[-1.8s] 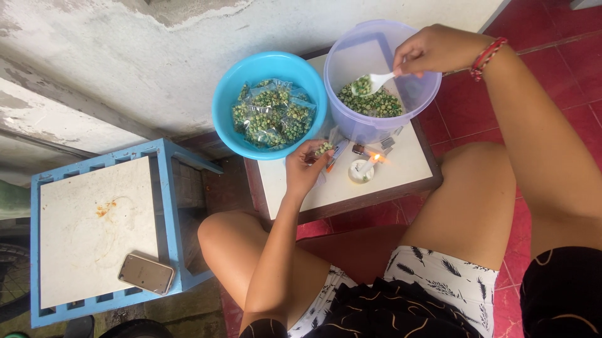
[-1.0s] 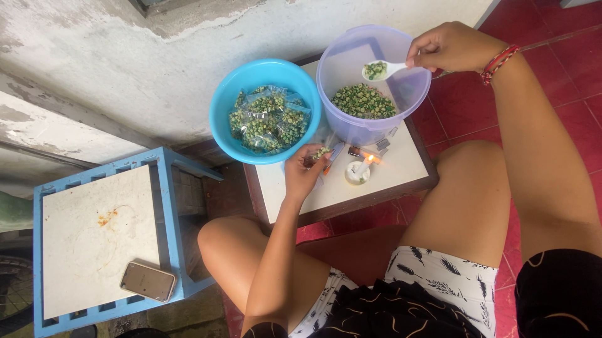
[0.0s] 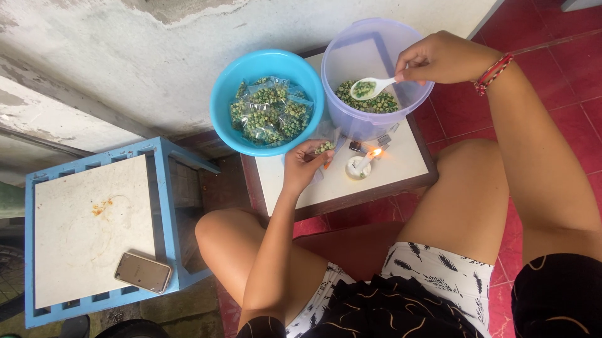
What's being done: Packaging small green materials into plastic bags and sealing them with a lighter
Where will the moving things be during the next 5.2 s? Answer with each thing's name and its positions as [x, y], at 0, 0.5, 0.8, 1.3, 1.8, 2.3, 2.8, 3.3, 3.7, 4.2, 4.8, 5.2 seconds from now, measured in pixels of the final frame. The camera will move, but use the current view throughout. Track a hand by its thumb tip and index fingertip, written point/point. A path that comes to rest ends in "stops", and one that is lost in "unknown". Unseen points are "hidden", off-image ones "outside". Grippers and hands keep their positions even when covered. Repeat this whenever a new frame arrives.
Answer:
white plastic spoon: [379, 85] [356, 105] [354, 106] [353, 108] [353, 105] [354, 105] [357, 100] [383, 75] [389, 76] [382, 74] [384, 75] [377, 79]
left hand: [331, 154]/[327, 144] [333, 155]/[330, 144] [332, 155]/[329, 144] [333, 155]/[330, 144] [331, 155]/[325, 146] [332, 155]/[327, 147] [331, 154]/[320, 154] [319, 144]/[322, 144] [323, 147]/[323, 140] [324, 148]/[328, 141] [319, 143]/[326, 141] [314, 141]/[325, 132]
right hand: [398, 79]/[402, 85] [373, 95]/[376, 100] [371, 94]/[373, 100] [368, 96]/[369, 102] [370, 94]/[373, 98] [372, 92]/[373, 95] [376, 89]/[377, 94] [406, 67]/[405, 73] [412, 66]/[412, 73] [407, 65]/[405, 71] [411, 65]/[407, 71] [402, 69]/[401, 75]

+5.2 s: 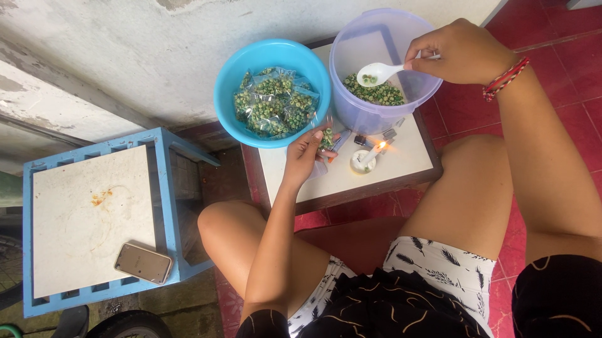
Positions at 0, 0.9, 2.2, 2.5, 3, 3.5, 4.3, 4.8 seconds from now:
white plastic spoon: [386, 71] [374, 76] [346, 103] [345, 103] [343, 102] [377, 90] [373, 93] [390, 68]
left hand: [320, 133]/[330, 125] [331, 142]/[335, 137] [338, 150]/[339, 137] [337, 148]/[339, 142] [330, 141]/[337, 135] [326, 138]/[333, 135] [331, 146]/[326, 130] [329, 140]/[329, 132]
right hand: [412, 62]/[410, 68] [398, 67]/[397, 70] [369, 92]/[374, 99] [368, 91]/[379, 98] [366, 89]/[371, 96] [387, 79]/[389, 88] [387, 88]/[382, 90] [414, 62]/[407, 65]

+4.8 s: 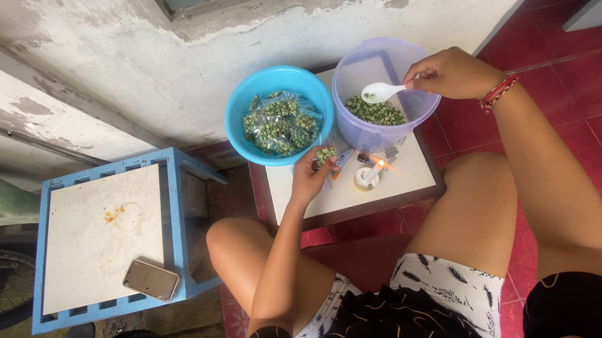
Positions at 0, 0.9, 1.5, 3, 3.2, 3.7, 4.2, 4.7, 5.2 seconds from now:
white plastic spoon: [389, 90] [351, 117] [379, 74] [385, 93] [391, 86] [389, 89] [355, 116] stops
left hand: [333, 158]/[333, 151] [338, 163]/[337, 158] [335, 158]/[314, 169] [337, 161]/[334, 154] [337, 161]/[334, 154] [339, 161]/[333, 163] [339, 162]/[337, 158] stops
right hand: [411, 85]/[405, 88] [371, 108]/[367, 109] [402, 75]/[399, 73] [405, 86]/[400, 91] [413, 79]/[407, 83] [413, 80]/[407, 86] [373, 107]/[372, 111] stops

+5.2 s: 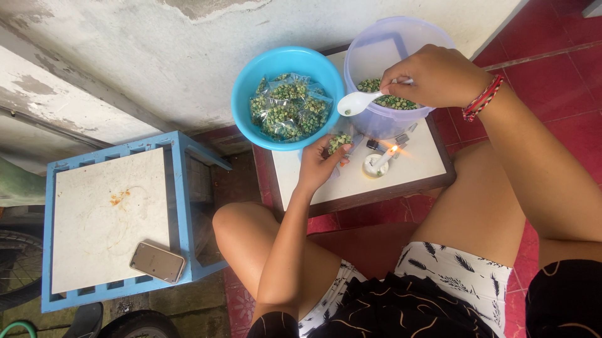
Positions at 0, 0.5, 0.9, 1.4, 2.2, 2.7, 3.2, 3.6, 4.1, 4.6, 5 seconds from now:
white plastic spoon: [366, 99] [361, 105] [401, 80] [384, 96] stops
small clear plastic bag of green peas: [340, 142] [339, 141] [340, 139] [334, 146] [430, 198] [431, 224] [439, 237] [439, 243] [434, 234] [431, 241] [425, 248]
left hand: [348, 147]/[346, 144] [349, 147]/[346, 144] [342, 143]/[343, 135] [343, 149]/[343, 141] [417, 224]/[413, 227] [425, 210]/[421, 201] [430, 218]/[432, 213] [428, 220]/[431, 212] [434, 231]/[424, 216] [433, 240]/[424, 215] [414, 230]/[416, 223]
right hand: [388, 90]/[386, 93] [381, 97]/[392, 106] [427, 73]/[422, 78] [457, 121]/[453, 121] [454, 182]/[447, 184] [440, 210]/[437, 209] [442, 219]/[444, 217] [439, 223]/[444, 221] [443, 221]/[447, 221] [436, 226]/[439, 223] [437, 228]/[434, 221]

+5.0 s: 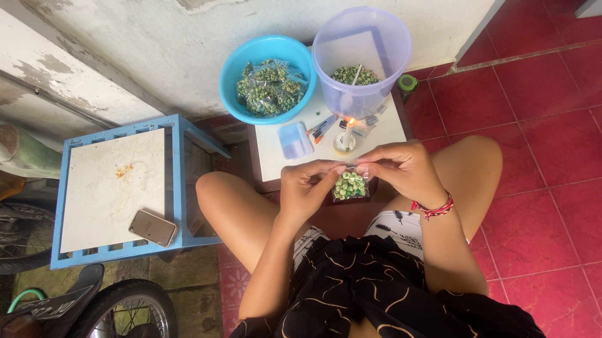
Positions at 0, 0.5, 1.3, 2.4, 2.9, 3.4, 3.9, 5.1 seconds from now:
small clear plastic bag of green peas: [350, 184] [359, 187] [355, 172] [354, 177] [353, 177] [349, 169] [343, 155] [339, 147]
left hand: [341, 168]/[343, 162] [338, 175]/[349, 166] [345, 160]/[349, 158] [345, 165]/[349, 166] [343, 165]/[345, 164] [340, 166]/[340, 170] [338, 149]/[334, 161] [332, 140]/[330, 150]
right hand: [360, 167]/[358, 162] [366, 165]/[361, 160] [364, 158]/[361, 147] [360, 162]/[359, 161] [361, 161]/[361, 158] [358, 154]/[357, 151] [351, 145]/[349, 149] [349, 133]/[348, 140]

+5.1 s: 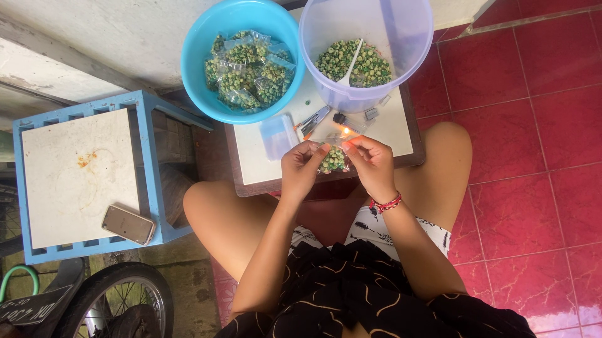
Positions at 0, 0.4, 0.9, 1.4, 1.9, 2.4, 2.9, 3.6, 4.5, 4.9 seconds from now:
small clear plastic bag of green peas: [333, 158] [337, 157] [343, 157] [339, 157] [338, 170] [344, 179] [336, 165] [335, 154] [344, 153] [350, 154]
left hand: [325, 148]/[322, 158] [329, 147]/[325, 158] [335, 146]/[332, 155] [331, 146]/[326, 160] [334, 165]/[329, 169] [341, 178]/[337, 176] [329, 157]/[324, 157] [327, 140]/[326, 148] [337, 140]/[334, 147] [345, 141]/[341, 149]
right hand: [346, 144]/[344, 151] [349, 144]/[348, 150] [357, 144]/[354, 150] [351, 143]/[349, 149] [351, 156]/[348, 154] [349, 166]/[349, 167] [348, 158]/[348, 164] [348, 147]/[348, 154] [357, 146]/[356, 153] [363, 148]/[362, 155]

